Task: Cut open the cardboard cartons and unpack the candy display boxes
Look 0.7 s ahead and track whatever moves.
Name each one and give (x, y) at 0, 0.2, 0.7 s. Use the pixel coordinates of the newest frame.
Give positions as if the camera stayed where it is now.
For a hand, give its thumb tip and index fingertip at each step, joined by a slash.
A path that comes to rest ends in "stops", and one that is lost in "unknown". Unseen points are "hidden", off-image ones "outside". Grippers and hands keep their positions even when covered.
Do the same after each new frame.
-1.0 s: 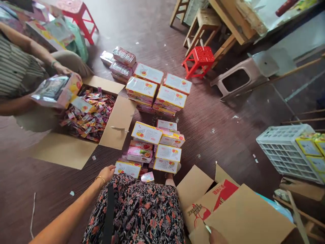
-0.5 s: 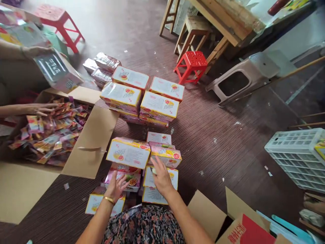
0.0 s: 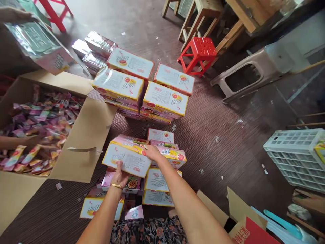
stack of candy display boxes: (127, 157) (126, 157) (123, 163)
left hand: (122, 161)/(125, 156) (121, 162)/(122, 157) (114, 166)/(116, 164)
right hand: (143, 149)/(143, 150) (143, 147)/(141, 147) (134, 144)/(133, 142)

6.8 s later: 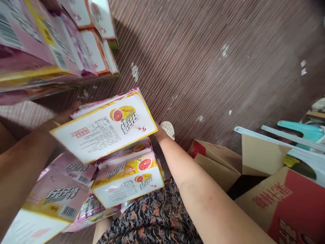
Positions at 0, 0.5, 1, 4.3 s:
stack of candy display boxes: hidden hidden (116, 125) (86, 159)
green and pink guava candy box: hidden hidden (189, 129) (132, 182)
small white box cutter: hidden hidden (233, 138) (151, 124)

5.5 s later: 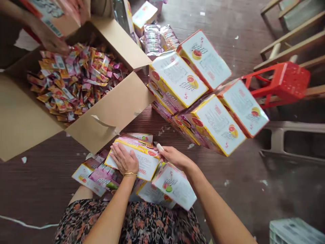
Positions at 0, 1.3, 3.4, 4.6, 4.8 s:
stack of candy display boxes: (134, 157) (136, 156) (134, 158) (137, 152) (142, 151)
small white box cutter: (160, 148) (143, 137) hidden (195, 166) (185, 158)
left hand: (131, 151)/(118, 144) (132, 155)/(119, 147) (132, 158)/(120, 149) (169, 168)/(158, 152) (169, 165)/(160, 153)
right hand: (157, 150)/(159, 156) (144, 140)/(146, 143) (154, 133)/(156, 134) (196, 166)/(189, 169) (188, 158)/(185, 163)

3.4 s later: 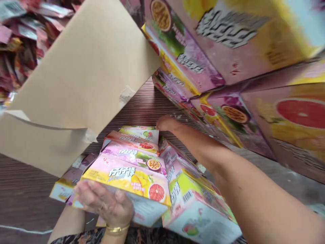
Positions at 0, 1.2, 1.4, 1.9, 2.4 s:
stack of candy display boxes: (126, 180) (136, 184) (147, 183) stops
green and pink guava candy box: (201, 213) (198, 208) (203, 207) (195, 205) (195, 204)
small white box cutter: hidden (236, 192) (217, 177) hidden hidden
left hand: (118, 191)/(89, 183) (187, 192)/(169, 170) (189, 190)/(171, 170) (189, 188)/(170, 169) (189, 186)/(169, 169)
right hand: (157, 128)/(160, 128) (244, 197)/(223, 193) (227, 180)/(215, 182) (253, 206)/(252, 210) (230, 186)/(228, 188)

